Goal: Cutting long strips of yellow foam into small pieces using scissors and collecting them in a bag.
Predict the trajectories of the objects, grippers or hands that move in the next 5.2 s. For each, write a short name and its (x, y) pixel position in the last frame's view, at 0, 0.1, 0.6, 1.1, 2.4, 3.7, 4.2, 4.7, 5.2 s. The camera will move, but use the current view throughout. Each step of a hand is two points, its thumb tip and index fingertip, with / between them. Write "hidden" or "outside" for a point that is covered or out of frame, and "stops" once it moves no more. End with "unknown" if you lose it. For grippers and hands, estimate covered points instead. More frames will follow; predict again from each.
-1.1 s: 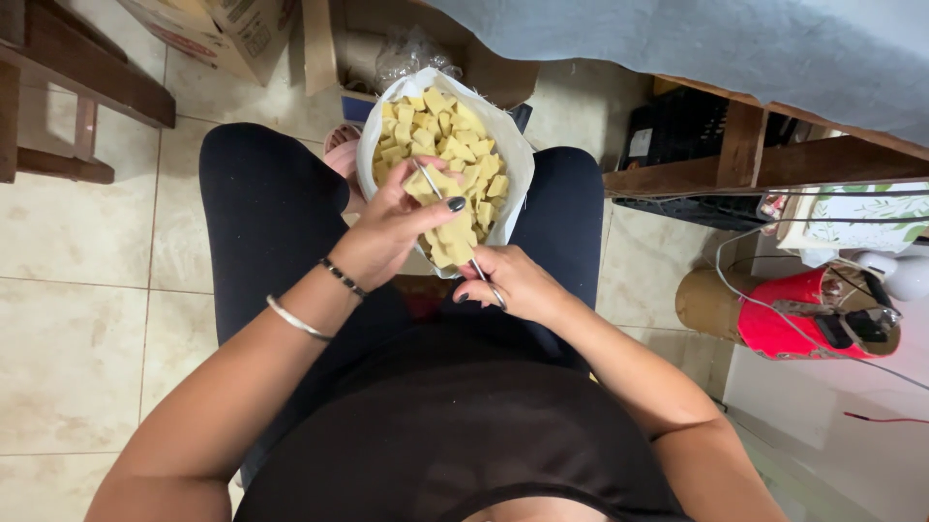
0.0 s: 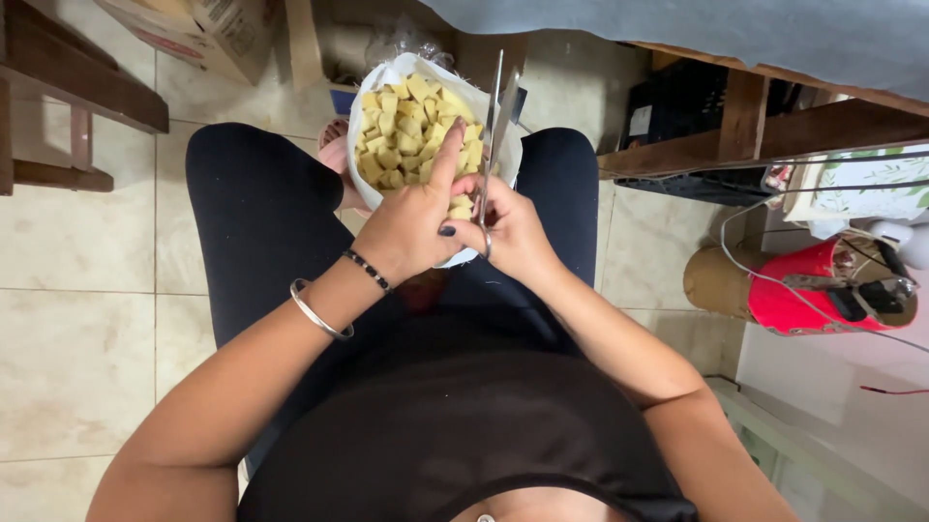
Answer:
metal scissors: (489, 162) (495, 157) (517, 134) (510, 139) (467, 216) (450, 222) (455, 230) (447, 219) (519, 188)
yellow foam strip: (460, 209) (459, 209) (436, 211) (426, 209) (398, 179) (399, 187) (414, 191) (411, 184) hidden
left hand: (457, 233)/(458, 128) (458, 235)/(462, 144) (440, 224)/(441, 185) (420, 222)/(426, 210) (399, 186)/(405, 159) (396, 196)/(401, 177) (434, 181)/(415, 168) (416, 194)/(404, 175) (450, 172)/(454, 141)
right hand: (442, 230)/(454, 187) (445, 217)/(453, 188) (461, 187)/(465, 177) (456, 194)/(460, 181) (468, 259)/(477, 265) (449, 266)/(461, 272) (457, 293)/(464, 270) (445, 267)/(458, 266) (505, 247)/(515, 238)

